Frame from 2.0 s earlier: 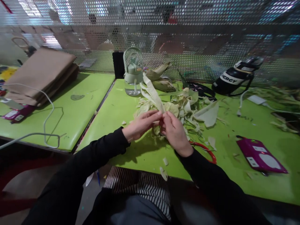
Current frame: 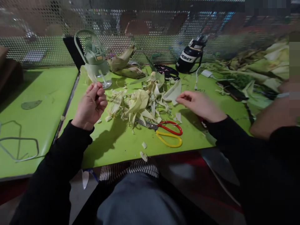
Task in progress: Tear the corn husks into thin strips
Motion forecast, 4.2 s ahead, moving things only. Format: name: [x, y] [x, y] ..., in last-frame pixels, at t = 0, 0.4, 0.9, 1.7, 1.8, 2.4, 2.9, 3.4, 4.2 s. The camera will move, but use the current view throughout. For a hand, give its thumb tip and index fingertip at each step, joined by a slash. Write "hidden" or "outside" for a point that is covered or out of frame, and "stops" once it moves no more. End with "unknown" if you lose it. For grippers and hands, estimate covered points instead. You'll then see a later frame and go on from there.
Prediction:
pale corn husk bundle: [92, 76] [99, 80] [118, 87] [131, 79] [132, 80] [134, 93] [133, 92] [132, 83] [126, 89]
scissors with red and yellow handles: [159, 129] [159, 129] [159, 129] [159, 129] [159, 129] [159, 129] [159, 129] [160, 129] [164, 133]
left hand: [98, 84]/[99, 86] [106, 87]/[104, 89] [121, 93]/[122, 97] [133, 95]/[134, 98] [133, 95]/[135, 99] [133, 101]/[134, 105] [130, 100]/[131, 105] [126, 97]/[129, 102] [125, 95]/[128, 101]
right hand: [172, 100]/[177, 104] [154, 126]/[156, 123] [164, 100]/[165, 102] [138, 95]/[140, 96] [136, 98]/[140, 99] [135, 102]/[139, 103] [147, 107]/[149, 103] [173, 132]/[171, 129] [164, 141]/[164, 131]

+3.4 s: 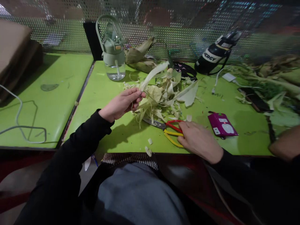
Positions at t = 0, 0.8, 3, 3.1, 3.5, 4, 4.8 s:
pale corn husk bundle: [150, 77] [142, 83] [145, 77] [141, 82] [134, 82] [142, 87] [144, 91]
scissors with red and yellow handles: [169, 128] [173, 133] [165, 129] stops
left hand: [141, 91]/[144, 97] [140, 90]/[142, 95] [142, 86]/[139, 91] [139, 85]/[136, 90] [131, 81]/[134, 85] [140, 90]/[142, 96] [144, 96]/[147, 104]
right hand: [181, 133]/[179, 131] [171, 141]/[172, 131] [151, 97]/[149, 102] unknown

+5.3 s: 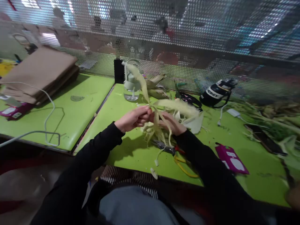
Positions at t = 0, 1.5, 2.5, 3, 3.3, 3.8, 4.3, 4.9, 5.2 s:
pale corn husk bundle: [152, 105] [172, 123] [156, 115] [158, 115] [158, 116] [159, 117] [159, 124] [158, 101] [153, 106]
left hand: [152, 108]/[147, 116] [155, 111]/[153, 122] [150, 117]/[149, 118] [150, 118]/[149, 120] [150, 119]/[149, 120] [154, 123]/[151, 124] [150, 121]/[149, 122] [147, 107]/[152, 106] [151, 110]/[154, 110]

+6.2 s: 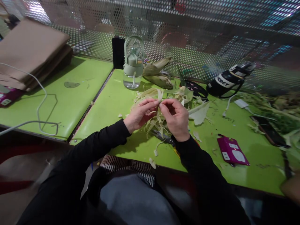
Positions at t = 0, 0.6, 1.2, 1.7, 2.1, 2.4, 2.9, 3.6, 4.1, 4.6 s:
pale corn husk bundle: [157, 96] [165, 123] [155, 126] [155, 125] [163, 126] [155, 130] [158, 129] [158, 129] [158, 129] [156, 126]
left hand: [161, 101]/[155, 103] [160, 113]/[160, 114] [159, 108]/[157, 109] [159, 103]/[153, 103] [157, 110]/[156, 108] [159, 107]/[155, 107] [157, 105]/[155, 104] [160, 110]/[155, 105] [159, 111]/[157, 106] [157, 109]/[156, 103]
right hand: [159, 104]/[159, 106] [164, 109]/[164, 111] [159, 108]/[156, 109] [161, 106]/[162, 109] [160, 106]/[162, 110] [158, 111]/[156, 115] [159, 108]/[157, 108] [160, 107]/[159, 109] [158, 106]/[159, 107] [165, 103]/[164, 102]

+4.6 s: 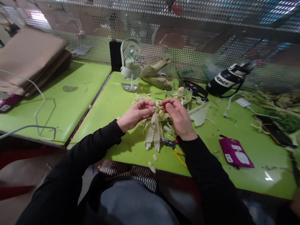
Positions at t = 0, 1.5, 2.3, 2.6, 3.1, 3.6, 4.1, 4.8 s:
pale corn husk bundle: [154, 128] [154, 131] [152, 130] [153, 130] [152, 131] [154, 132] [151, 133] [145, 132]
left hand: [155, 111]/[153, 105] [156, 114]/[155, 108] [155, 109]/[152, 108] [155, 111]/[153, 110] stops
right hand: [162, 105]/[161, 104] [156, 110]/[156, 112] [154, 111]/[155, 110] [156, 109]/[157, 111] [155, 111]/[156, 111] [159, 109]/[159, 110] [159, 108]/[160, 111] [158, 112]/[157, 113]

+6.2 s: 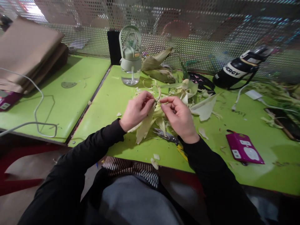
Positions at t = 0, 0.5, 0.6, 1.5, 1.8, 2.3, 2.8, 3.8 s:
pale corn husk bundle: [145, 124] [142, 122] [147, 127] [150, 128] [151, 126] [145, 125] [145, 132] [157, 129]
left hand: [153, 100]/[152, 102] [149, 101]/[148, 103] [153, 104]/[151, 107] [155, 103]/[154, 105] [159, 105]/[157, 107] [149, 102]/[148, 104] [152, 107]/[153, 111] [155, 107]/[152, 109]
right hand: [161, 104]/[160, 103] [162, 104]/[162, 107] [161, 105]/[161, 109] [157, 102]/[159, 102] [160, 101]/[165, 105] [156, 109]/[163, 119] [155, 104]/[163, 114] [161, 97]/[167, 109]

